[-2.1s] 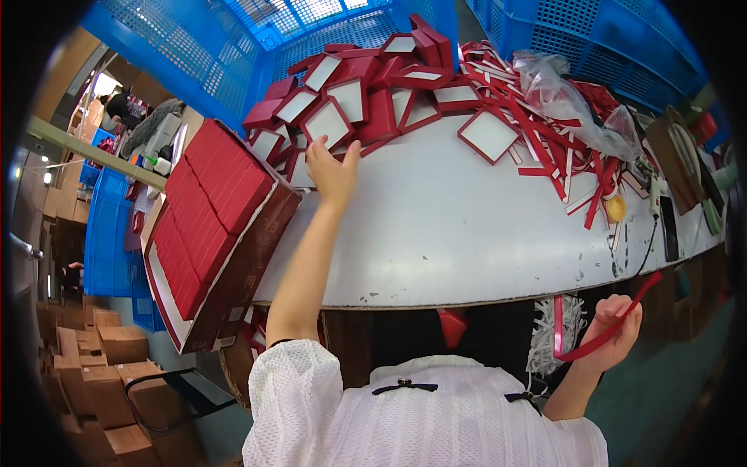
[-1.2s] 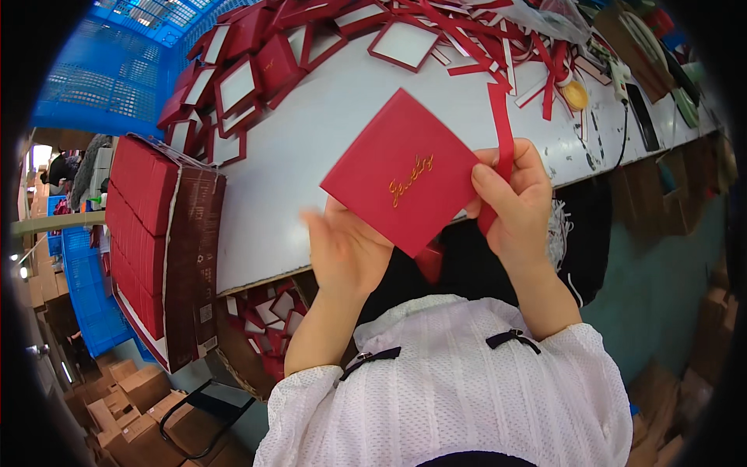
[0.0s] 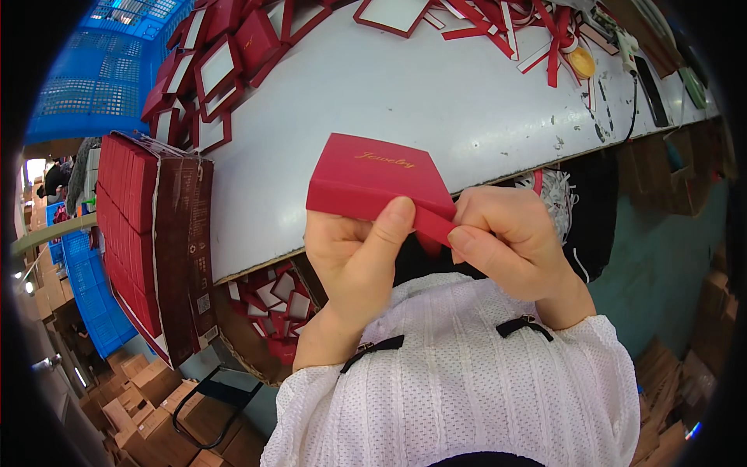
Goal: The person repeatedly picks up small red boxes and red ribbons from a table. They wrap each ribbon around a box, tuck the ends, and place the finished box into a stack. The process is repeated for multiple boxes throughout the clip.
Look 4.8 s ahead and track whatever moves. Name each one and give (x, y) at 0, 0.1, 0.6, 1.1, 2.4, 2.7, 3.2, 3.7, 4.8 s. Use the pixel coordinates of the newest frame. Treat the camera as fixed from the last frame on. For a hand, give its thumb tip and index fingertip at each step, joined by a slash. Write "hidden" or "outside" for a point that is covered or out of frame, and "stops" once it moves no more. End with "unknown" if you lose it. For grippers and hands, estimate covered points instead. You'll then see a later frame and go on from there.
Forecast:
red jewelry box lid: (378, 177) (370, 176) (353, 180) (370, 191) (490, 231) (462, 226) (388, 174) (374, 185) (347, 195)
red ribbon strip: (434, 225) (429, 218) (415, 213) (404, 206) (578, 188) (521, 185) (426, 186) (402, 187) (367, 203)
left hand: (395, 205)/(389, 173) (384, 196)/(382, 167) (293, 209)/(308, 181) (292, 206)/(312, 181) (512, 251)/(512, 197) (507, 261)/(511, 215) (331, 184)/(350, 171) (315, 200)/(334, 184) (337, 201)/(329, 188)
right hand: (455, 237)/(475, 247) (457, 229)/(476, 238) (477, 188)/(466, 170) (460, 177)/(442, 160) (563, 282)/(583, 261) (560, 260)/(571, 207) (493, 185)/(477, 162) (450, 164)/(438, 152) (419, 163)/(398, 156)

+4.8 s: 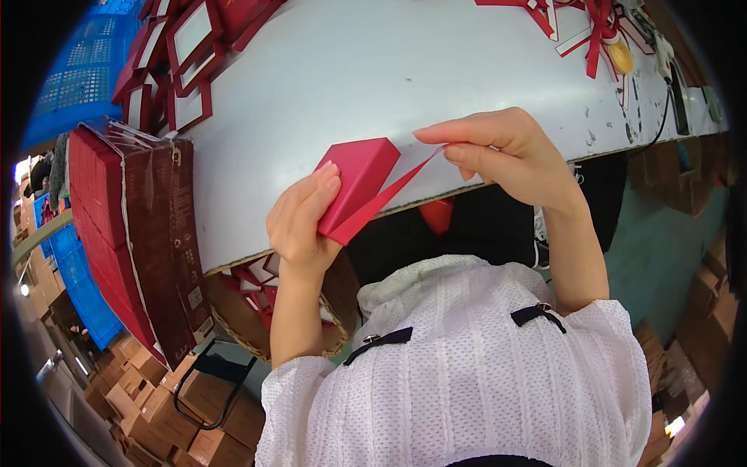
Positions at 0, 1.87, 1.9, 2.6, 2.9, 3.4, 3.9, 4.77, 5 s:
red jewelry box lid: (356, 184) (351, 169) (349, 170) (362, 173) (374, 159) (355, 275) (132, 341) (114, 273) (116, 261)
red ribbon strip: (383, 198) (357, 203) (356, 203) (371, 181) (384, 156) (364, 291) hidden hidden hidden
left hand: (344, 191)/(335, 178) (341, 177)/(329, 169) (341, 179)/(330, 172) (363, 185)/(332, 178) (373, 189)/(349, 169) (328, 282)/(333, 274) (121, 381)/(121, 366) (90, 295)/(90, 282) (98, 264)/(99, 261)
right hand: (451, 153)/(424, 142) (378, 180)/(385, 141) (375, 177)/(382, 140) (339, 224)/(363, 162) (374, 167)/(365, 175) (387, 259)/(366, 240) (381, 232)/(376, 228) (377, 237)/(378, 234) (382, 231)/(382, 229)

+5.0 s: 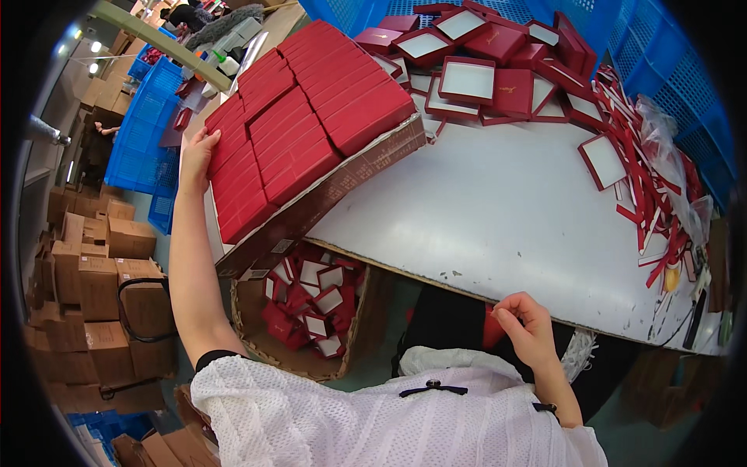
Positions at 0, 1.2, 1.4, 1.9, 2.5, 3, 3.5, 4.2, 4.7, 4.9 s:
red jewelry box lid: (602, 161) (602, 161) (602, 161) (602, 161) (602, 161) (602, 161) (602, 161) (602, 161) (602, 206) (593, 254)
red ribbon strip: hidden hidden (634, 222) (602, 245) (634, 298) (560, 324) (515, 295) (629, 384) (603, 348) (614, 326)
white ribbon backing strip: hidden hidden hidden hidden (571, 295) (582, 327) (579, 355) hidden hidden hidden
left hand: (217, 128)/(211, 127) (249, 150)/(246, 119) (245, 133)/(237, 99) (567, 273)/(583, 272) (560, 292)/(565, 300) (542, 313)/(543, 318) (435, 246)/(442, 252) (610, 243)/(611, 218) (568, 188)/(586, 196) (551, 230)/(578, 241)
right hand: (499, 312)/(498, 311) (622, 258)/(630, 252) (635, 239)/(640, 239) (575, 290)/(575, 294) (578, 313)/(592, 306) (592, 330)/(590, 327) (607, 374)/(608, 371) (619, 383)/(614, 382) (611, 330)/(595, 338) (613, 307)/(613, 304)

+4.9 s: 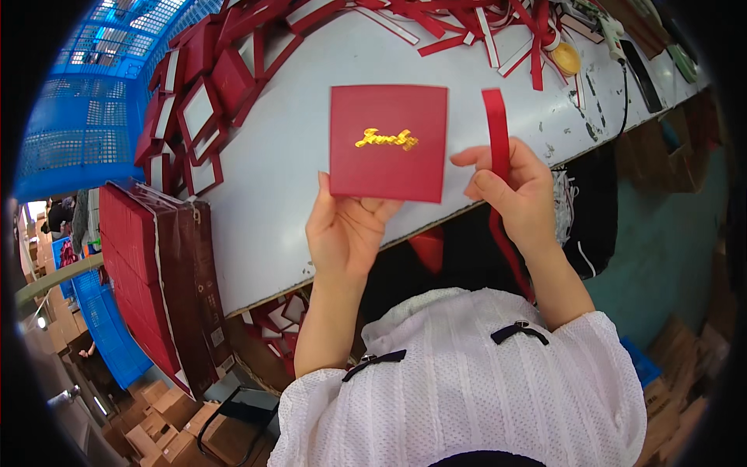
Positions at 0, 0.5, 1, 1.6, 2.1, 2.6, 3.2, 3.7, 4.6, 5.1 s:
red jewelry box lid: (388, 142) (366, 211) (370, 228) (356, 224) (366, 214) (314, 202) (337, 239) (329, 241) (321, 261) (322, 266)
red ribbon strip: (500, 187) (418, 240) (407, 247) (411, 246) (393, 215) (406, 211) (355, 244) (346, 247) (343, 264) (335, 271)
left hand: (315, 173)/(356, 150) (361, 228)/(384, 207) (345, 239)/(365, 203) (368, 236)/(359, 209) (360, 210)/(364, 200) (382, 213)/(387, 197) (330, 234)/(319, 233) (325, 236)/(311, 235) (324, 256)/(307, 255) (316, 258)/(305, 257)
right hand: (472, 170)/(477, 163) (442, 253)/(449, 255) (434, 258)/(449, 270) (440, 255)/(460, 264) (418, 215)/(432, 231) (406, 212)/(414, 231) (402, 215)/(391, 208) (386, 212)/(378, 208) (385, 224)/(375, 217) (370, 235)/(360, 229)

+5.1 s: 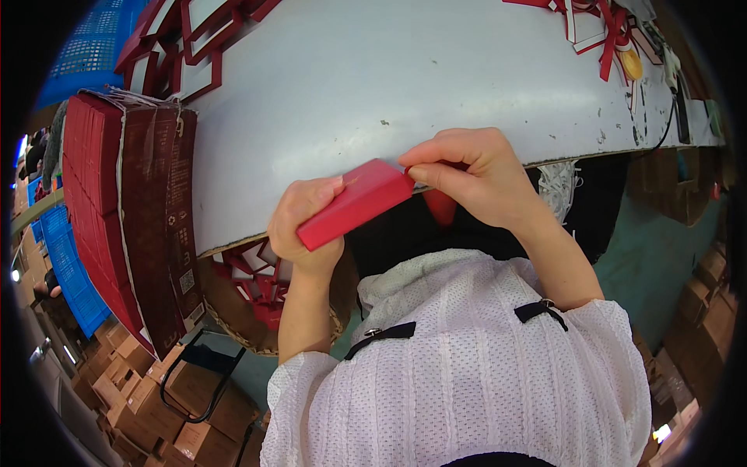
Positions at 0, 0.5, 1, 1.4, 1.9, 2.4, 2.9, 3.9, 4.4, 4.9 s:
red jewelry box lid: (356, 201) (381, 173) (367, 192) (359, 197) (340, 157) (340, 143) (369, 163) (384, 169) (374, 236) (353, 248)
red ribbon strip: (364, 210) (391, 172) (383, 207) (370, 212) (343, 162) (392, 181) (383, 200) (401, 196) (372, 218) (337, 245)
left hand: (336, 191)/(325, 187) (350, 171)/(352, 157) (346, 184)/(335, 186) (339, 188)/(329, 190) (319, 149)/(277, 142) (347, 163)/(344, 140) (379, 176)/(362, 163) (434, 219)/(380, 165) (410, 271)/(339, 190) (390, 291)/(315, 251)
right hand: (419, 171)/(406, 162) (417, 175)/(409, 164) (435, 165)/(425, 155) (419, 168)/(408, 154) (403, 158)/(401, 152) (417, 190)/(415, 149) (401, 173)/(401, 136) (396, 147)/(395, 118) (376, 228)/(370, 194) (366, 258)/(358, 214)

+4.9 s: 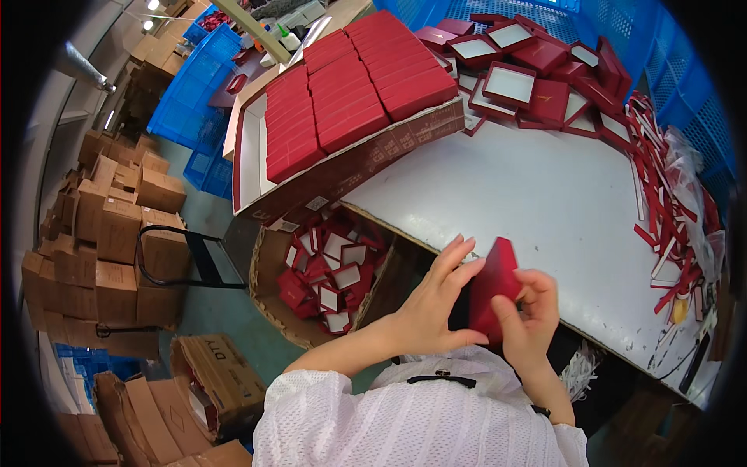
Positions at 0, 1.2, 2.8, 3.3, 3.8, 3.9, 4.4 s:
red jewelry box lid: (495, 288) (278, 175) hidden hidden hidden hidden hidden
red ribbon strip: (488, 280) (253, 163) hidden hidden hidden hidden hidden
red ribbon strip: hidden hidden (620, 254) (585, 323) (570, 360) (569, 358) (578, 285)
white ribbon backing strip: hidden hidden (622, 252) (577, 327) (576, 318) (575, 291) (578, 283)
left hand: (486, 329)/(485, 271) (250, 182)/(241, 167) (562, 270)/(565, 264) (538, 330)/(540, 328) (579, 305)/(581, 307) (579, 294)/(579, 301) (573, 293)/(580, 303)
right hand: (495, 299)/(515, 274) (504, 301)/(516, 278) (596, 280)/(596, 282) (622, 295)/(611, 286) (564, 330)/(548, 352) (579, 311)/(579, 307) (575, 312)/(585, 308)

